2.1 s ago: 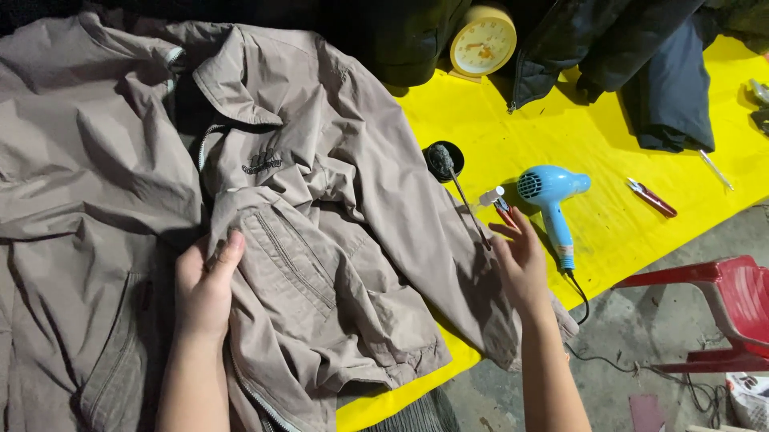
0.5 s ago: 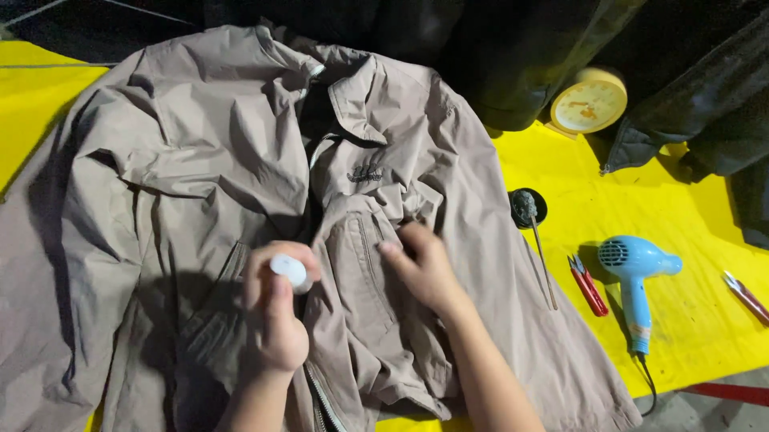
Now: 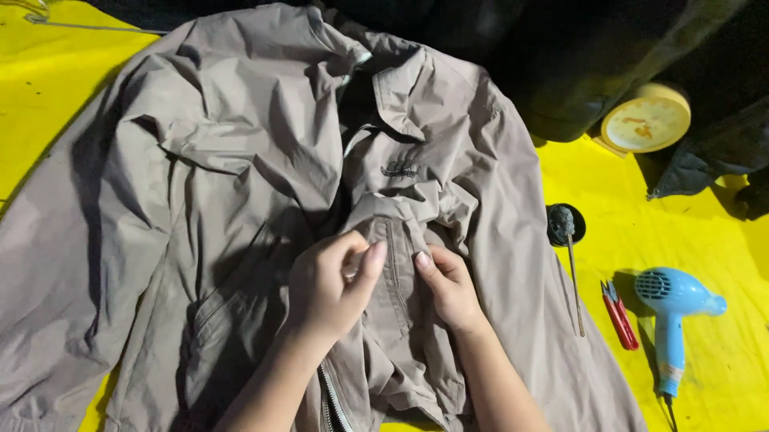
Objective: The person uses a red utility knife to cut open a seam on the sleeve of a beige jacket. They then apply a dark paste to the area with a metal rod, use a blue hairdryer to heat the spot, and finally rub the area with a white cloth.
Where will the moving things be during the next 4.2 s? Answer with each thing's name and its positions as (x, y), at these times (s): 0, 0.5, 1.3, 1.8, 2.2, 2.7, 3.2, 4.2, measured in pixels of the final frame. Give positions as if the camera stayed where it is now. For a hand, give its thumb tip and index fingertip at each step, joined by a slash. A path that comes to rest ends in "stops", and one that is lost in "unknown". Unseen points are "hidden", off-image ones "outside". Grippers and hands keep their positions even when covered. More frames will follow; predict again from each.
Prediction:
small clear bottle with white cap: (357, 254) (383, 245) (396, 332) (393, 308) (390, 288) (386, 264) (401, 263) hidden
beige jacket: (324, 234) (328, 227) (321, 234) (321, 237) (320, 239) (320, 220) (322, 218) (323, 242)
left hand: (383, 250)/(363, 272) (408, 243)/(373, 247) (405, 328)/(382, 324) (410, 361)/(394, 346) (415, 333)/(395, 326) (392, 267)/(367, 259) (407, 258)/(387, 254) (414, 346)/(394, 340)
right hand: (418, 255)/(408, 264) (416, 254)/(405, 261) (409, 259)/(403, 264) (409, 262)/(418, 282) (412, 262)/(420, 282) (409, 259)/(399, 266) (418, 255)/(401, 258) (447, 257)/(405, 251)

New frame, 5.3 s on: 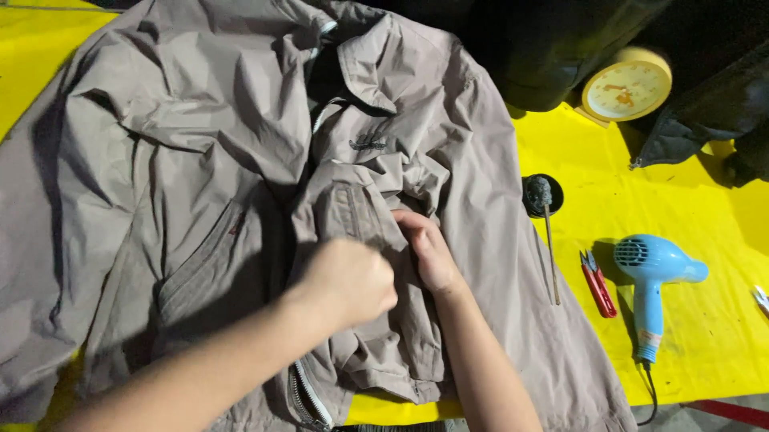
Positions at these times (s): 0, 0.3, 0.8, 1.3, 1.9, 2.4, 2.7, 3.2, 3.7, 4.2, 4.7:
small clear bottle with white cap: hidden (432, 330) (595, 272) (593, 243) (559, 269) stops
metal rod with dark swab tip: (549, 234) (549, 234) (549, 234) (549, 234) (549, 234) (549, 234) (549, 234) (564, 227) (570, 207) (572, 206) (453, 239)
beige jacket: (294, 210) (301, 198) (345, 179) (377, 174) (357, 166) (338, 170) (317, 169) (315, 166) (313, 171) (300, 176) (285, 173)
left hand: (398, 286)/(374, 284) (457, 355)/(421, 325) (615, 285)/(613, 269) (600, 246)/(598, 241) (544, 265)/(550, 246) (351, 193)/(335, 215) (355, 194)/(331, 223) (347, 193)/(334, 224) (348, 193)/(332, 225) (344, 191)/(334, 220) (330, 188)/(320, 212)
right hand: (420, 231)/(377, 217) (414, 233)/(382, 222) (383, 229)/(371, 219) (388, 234)/(378, 224) (388, 248)/(395, 225) (427, 223)/(420, 211) (556, 242)/(571, 236) (579, 278)/(575, 251) (579, 212)/(579, 206) (592, 209)/(579, 213) (493, 280)/(482, 266)

